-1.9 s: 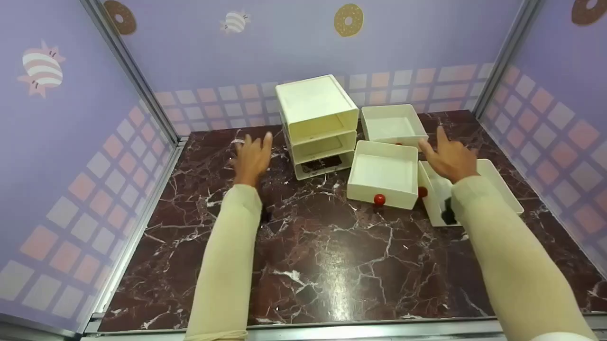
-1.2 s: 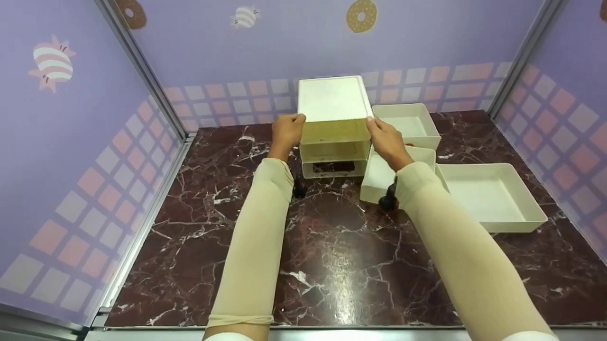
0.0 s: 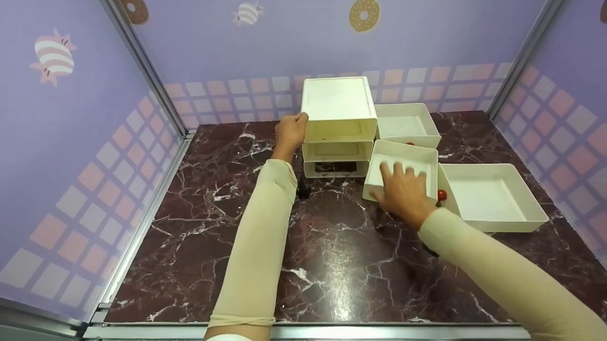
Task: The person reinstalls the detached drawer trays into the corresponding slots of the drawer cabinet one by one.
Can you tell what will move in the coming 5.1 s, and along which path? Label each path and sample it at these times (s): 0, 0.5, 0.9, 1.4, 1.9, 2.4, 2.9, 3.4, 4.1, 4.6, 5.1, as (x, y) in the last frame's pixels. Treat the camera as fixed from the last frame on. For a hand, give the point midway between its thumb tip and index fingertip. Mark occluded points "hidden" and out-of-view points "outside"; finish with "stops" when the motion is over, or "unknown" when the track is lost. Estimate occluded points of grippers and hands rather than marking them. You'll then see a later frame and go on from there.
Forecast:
white drawer with red knob: (402, 169) (402, 179) (373, 206) (341, 207) (338, 192) (336, 191) (336, 187) (337, 182) (337, 182) (337, 181) (336, 168)
right hand: (375, 175) (386, 201) (366, 235) (338, 237) (334, 221) (341, 228) (346, 218) (346, 201) (329, 200) (332, 194) (348, 178)

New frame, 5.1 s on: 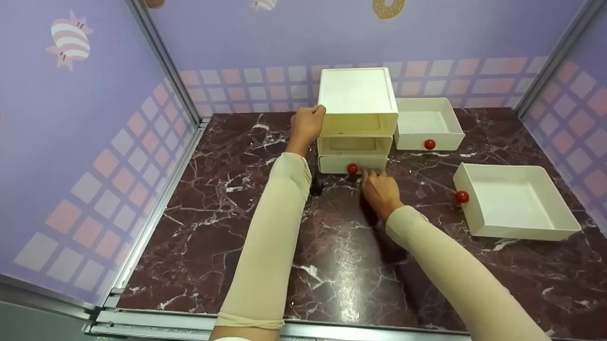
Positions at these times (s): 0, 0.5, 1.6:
white drawer with red knob: (514, 201) (514, 201) (477, 191)
right hand: (363, 174) (398, 169) (425, 182)

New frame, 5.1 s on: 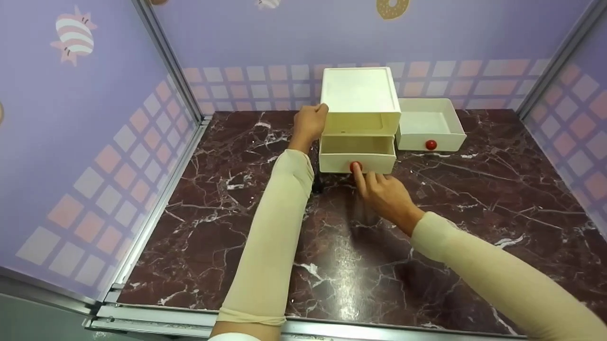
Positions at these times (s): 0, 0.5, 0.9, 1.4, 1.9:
right hand: (358, 169) (354, 159) (355, 150) (420, 133) (422, 150)

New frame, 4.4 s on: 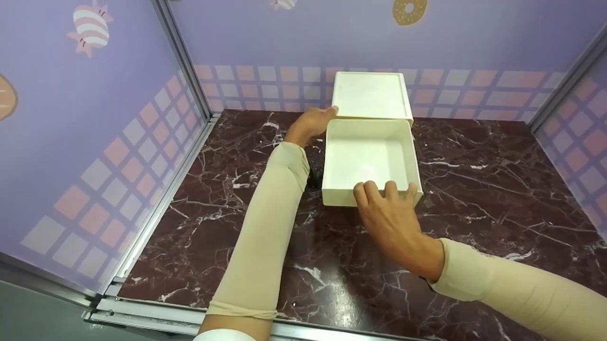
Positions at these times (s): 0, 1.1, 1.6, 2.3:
white drawer with red knob: (371, 162) (373, 153) (371, 138) (371, 137)
right hand: (367, 191) (381, 187) (379, 150) (365, 143)

